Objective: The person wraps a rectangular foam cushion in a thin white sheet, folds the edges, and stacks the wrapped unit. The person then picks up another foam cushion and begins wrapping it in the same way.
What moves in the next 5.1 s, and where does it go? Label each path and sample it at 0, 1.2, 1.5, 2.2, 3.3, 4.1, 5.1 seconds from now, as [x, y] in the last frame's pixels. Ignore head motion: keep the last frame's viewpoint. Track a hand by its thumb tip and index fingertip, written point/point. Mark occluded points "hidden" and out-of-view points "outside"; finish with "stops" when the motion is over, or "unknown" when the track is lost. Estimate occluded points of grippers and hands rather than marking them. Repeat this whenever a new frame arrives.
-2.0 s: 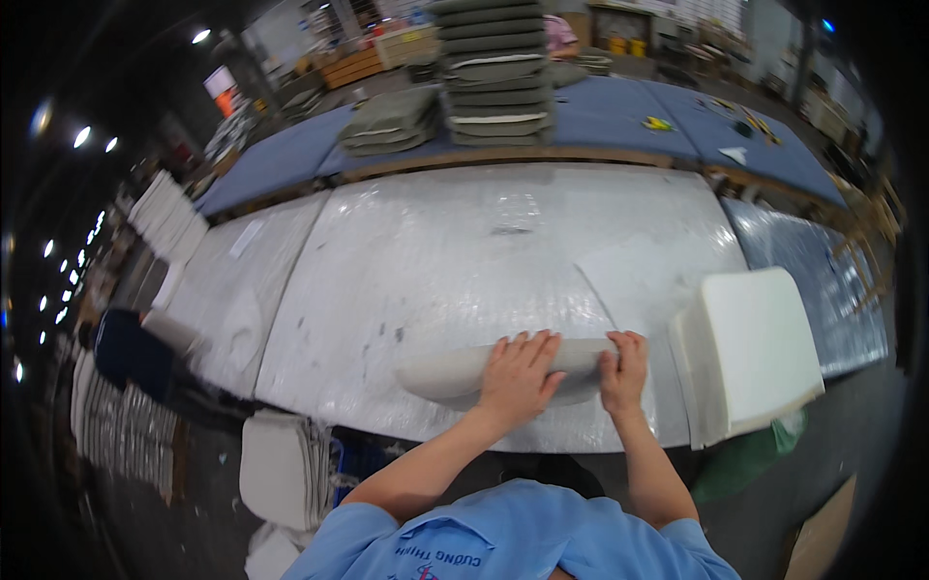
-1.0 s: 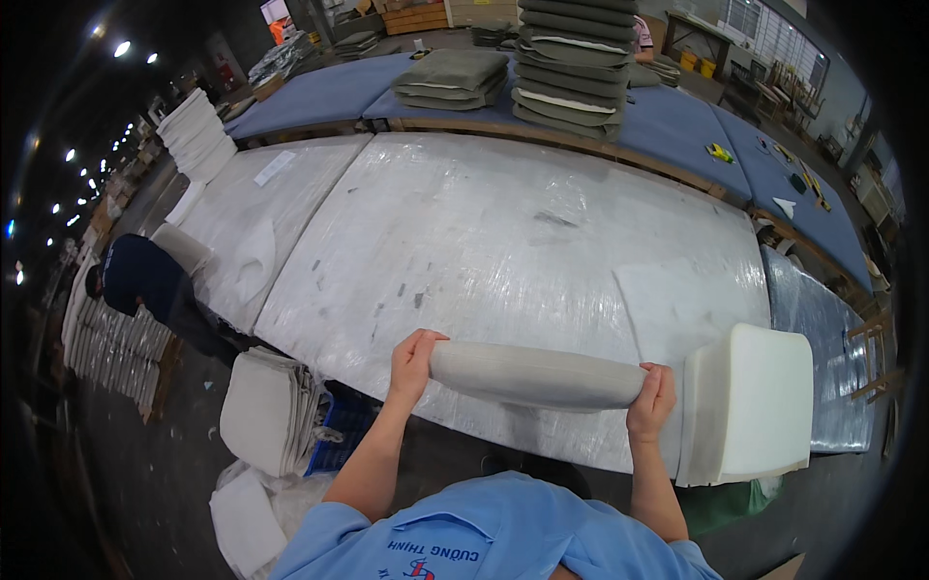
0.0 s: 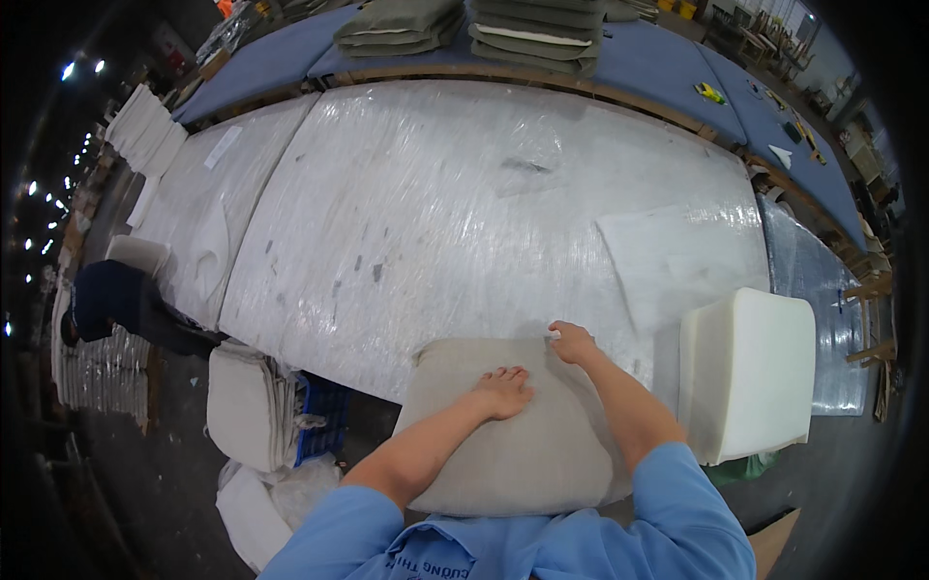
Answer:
foam cushion in light gray fabric cover: [515, 428] [509, 431] [505, 433] [502, 430] [499, 433] [492, 429] [493, 423]
left hand: [532, 389]/[524, 370] [532, 384]/[523, 365] [529, 385]/[520, 367] [503, 396]/[499, 383] [502, 381]/[499, 367] [461, 390]/[454, 372] [467, 377]/[459, 362]
right hand: [552, 340]/[551, 334] [538, 325]/[539, 337] [535, 326]/[536, 336] [523, 342]/[530, 345] [508, 325]/[511, 334] [484, 343]/[489, 350] [464, 328]/[472, 330]

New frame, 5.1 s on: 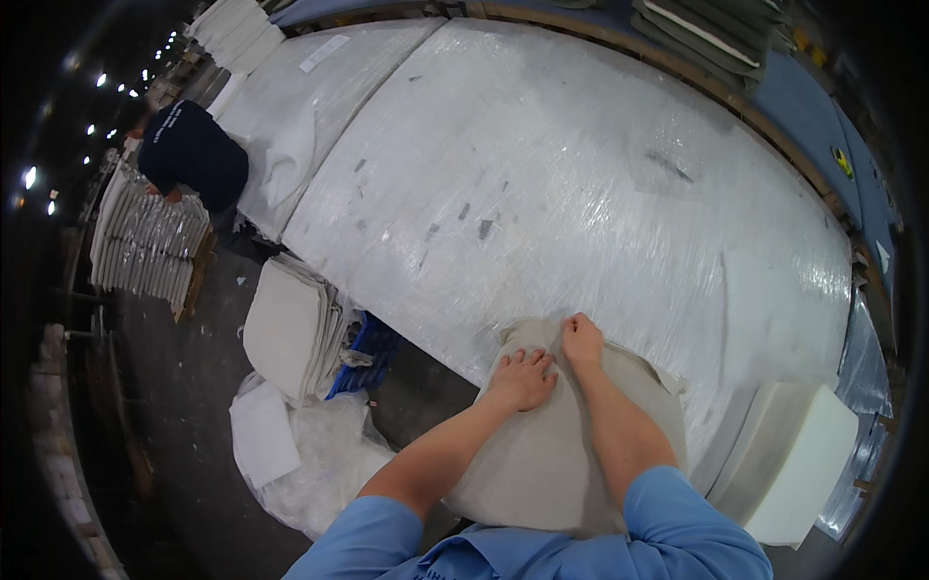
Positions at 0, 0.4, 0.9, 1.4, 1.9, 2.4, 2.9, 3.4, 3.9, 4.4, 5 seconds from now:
foam cushion in light gray fabric cover: [559, 429] [565, 432] [582, 439] [576, 431] [584, 429] [601, 413] [608, 403] [598, 409] [595, 417] [587, 430] [595, 429]
left hand: [553, 375]/[547, 353] [538, 369]/[535, 349] [528, 362]/[529, 345] [525, 353]/[523, 341] [499, 356]/[504, 347] [454, 315]/[484, 317] [429, 306]/[464, 309] [436, 307]/[482, 318] [425, 337]/[481, 339] [425, 365]/[469, 352] [444, 364]/[465, 355]
right hand: [563, 318]/[570, 321] [534, 318]/[539, 326] [535, 312]/[539, 324] [565, 389]/[560, 369] [681, 376]/[666, 372] [748, 429]/[712, 413] [747, 430]/[717, 400] [742, 424]/[726, 412] [747, 433]/[722, 428] [742, 444]/[719, 436] [736, 446]/[714, 435]

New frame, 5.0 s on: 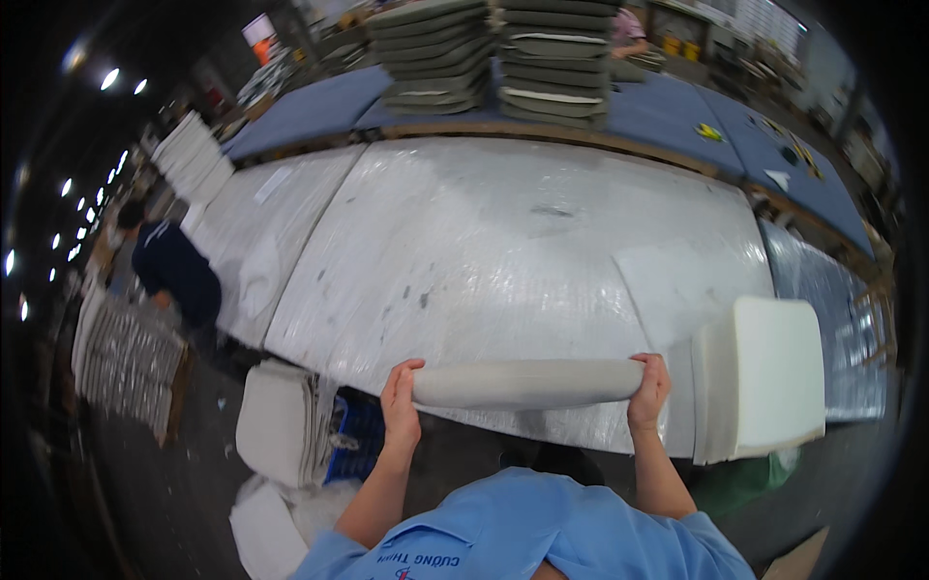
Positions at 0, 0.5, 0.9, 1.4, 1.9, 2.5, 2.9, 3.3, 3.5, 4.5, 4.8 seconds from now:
foam cushion in light gray fabric cover: [525, 384] [526, 381] [540, 358] [593, 343] [594, 335] [577, 348] [562, 370] [560, 360] [561, 346] [543, 334] [547, 336]
left hand: [405, 370]/[419, 365] [387, 360]/[409, 363] [386, 356]/[403, 357] [525, 385]/[515, 340] [552, 394]/[535, 345] [522, 452]/[502, 399] [527, 468]/[508, 412] [535, 482]/[520, 407] [547, 473]/[531, 401] [539, 269]/[520, 241] [546, 273]/[528, 240]
right hand: [653, 358]/[633, 363] [652, 355]/[618, 359] [670, 317]/[633, 325] [655, 289]/[627, 298] [588, 337]/[569, 330] [521, 398]/[520, 389] [604, 300]/[593, 283] [614, 299]/[596, 285] [612, 276]/[601, 258] [557, 260]/[552, 245] [559, 215]/[548, 214]

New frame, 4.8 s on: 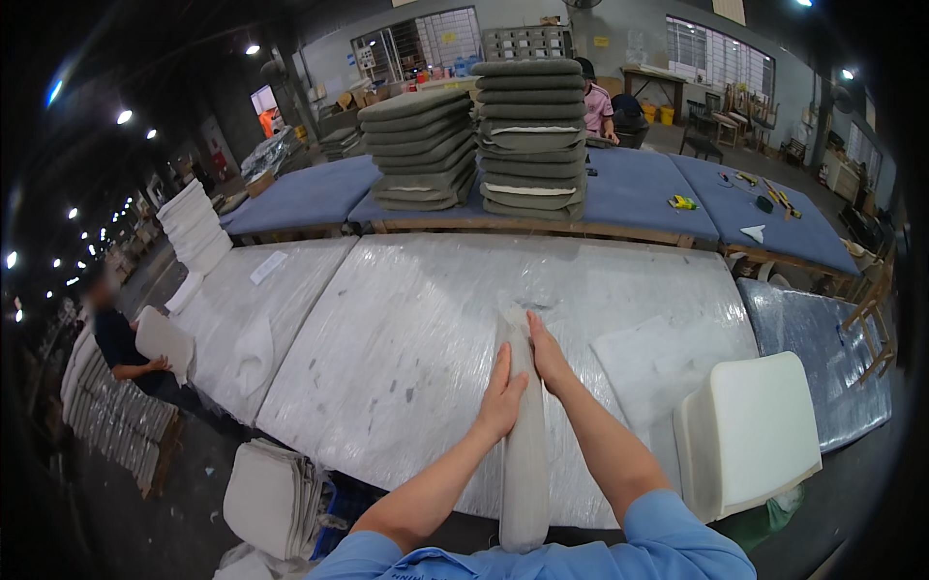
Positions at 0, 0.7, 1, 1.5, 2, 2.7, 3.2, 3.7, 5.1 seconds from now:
foam cushion in light gray fabric cover: [524, 429] [522, 421] [520, 419] [522, 421] [527, 427] [518, 436] [519, 414] [526, 428] [501, 423]
left hand: [521, 372]/[505, 342] [500, 307]/[510, 312] [497, 300]/[524, 323] [502, 303]/[528, 332] [510, 308]/[524, 333] [529, 330]/[528, 339] [531, 324]/[530, 333] [534, 320]/[533, 330] [479, 307]/[485, 315]
right hand: [533, 317]/[525, 314] [517, 292]/[526, 313] [515, 289]/[527, 312] [528, 296]/[533, 309] [514, 303]/[523, 315] [505, 306]/[511, 323] [515, 467]/[519, 465] [514, 395]/[515, 395] [575, 482]/[566, 474]

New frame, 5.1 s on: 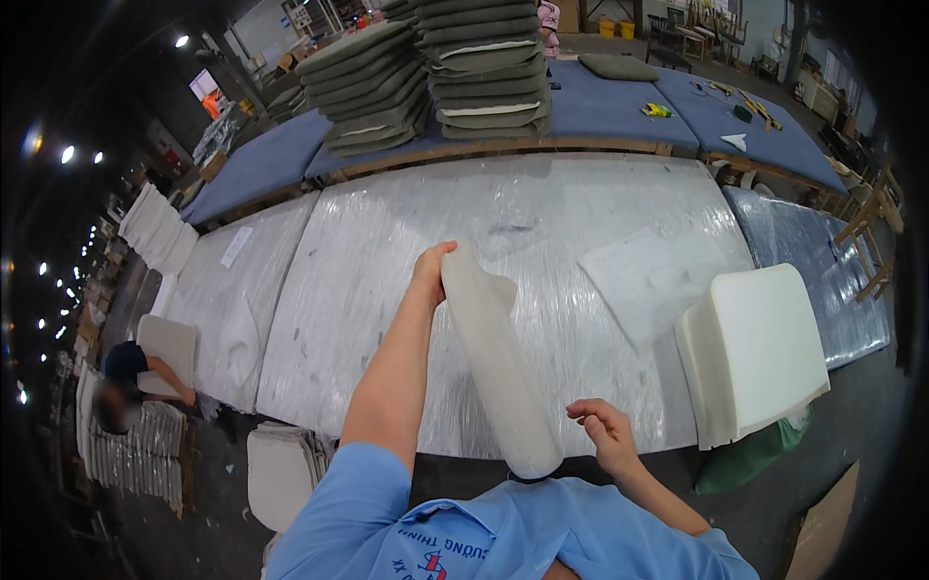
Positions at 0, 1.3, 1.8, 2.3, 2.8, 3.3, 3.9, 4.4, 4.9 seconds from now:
foam cushion in light gray fabric cover: [496, 360] [474, 374] [468, 409] [482, 422] [494, 406] [485, 403] [483, 392] [519, 353] [497, 377]
left hand: [452, 239]/[460, 246] [380, 286]/[379, 292] [388, 386]/[367, 379] [377, 422]/[392, 417] [364, 409]/[392, 404] [351, 394]/[386, 403] [337, 397]/[369, 401] [425, 406]/[441, 400] [472, 443]/[453, 406]
right hand: [585, 417]/[574, 409] [548, 460]/[559, 409] [560, 426]/[555, 402] [590, 367]/[576, 371] [623, 363]/[599, 360] [608, 338]/[579, 348] [602, 328]/[574, 349] [564, 276]/[543, 299] [519, 333]/[511, 322]

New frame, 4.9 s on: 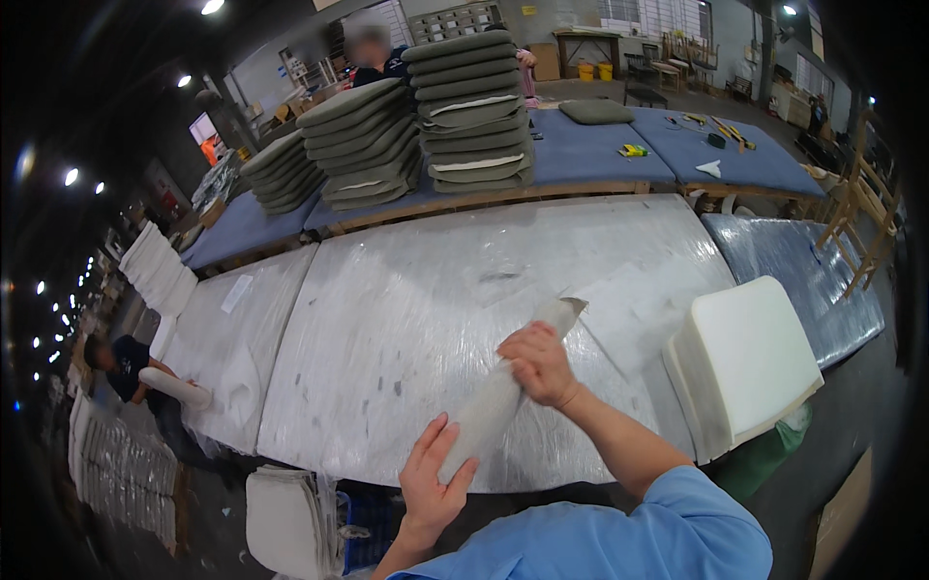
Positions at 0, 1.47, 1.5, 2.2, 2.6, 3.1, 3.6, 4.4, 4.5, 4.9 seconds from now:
left hand: [473, 462]/[455, 427] [507, 415]/[490, 372] [507, 411]/[490, 369] [483, 355]/[478, 330] [476, 304]/[488, 305] [473, 294]/[475, 300] [483, 299]/[489, 302] [487, 281]/[505, 291] [488, 280]/[506, 290] [478, 281]/[499, 293]
right hand: [510, 362]/[504, 354] [529, 364]/[523, 337] [527, 364]/[522, 337] [507, 364]/[512, 332] [495, 282]/[509, 269] [507, 280]/[515, 296] [505, 271]/[514, 285] [492, 260]/[506, 282] [496, 261]/[507, 280] [505, 268]/[507, 281]

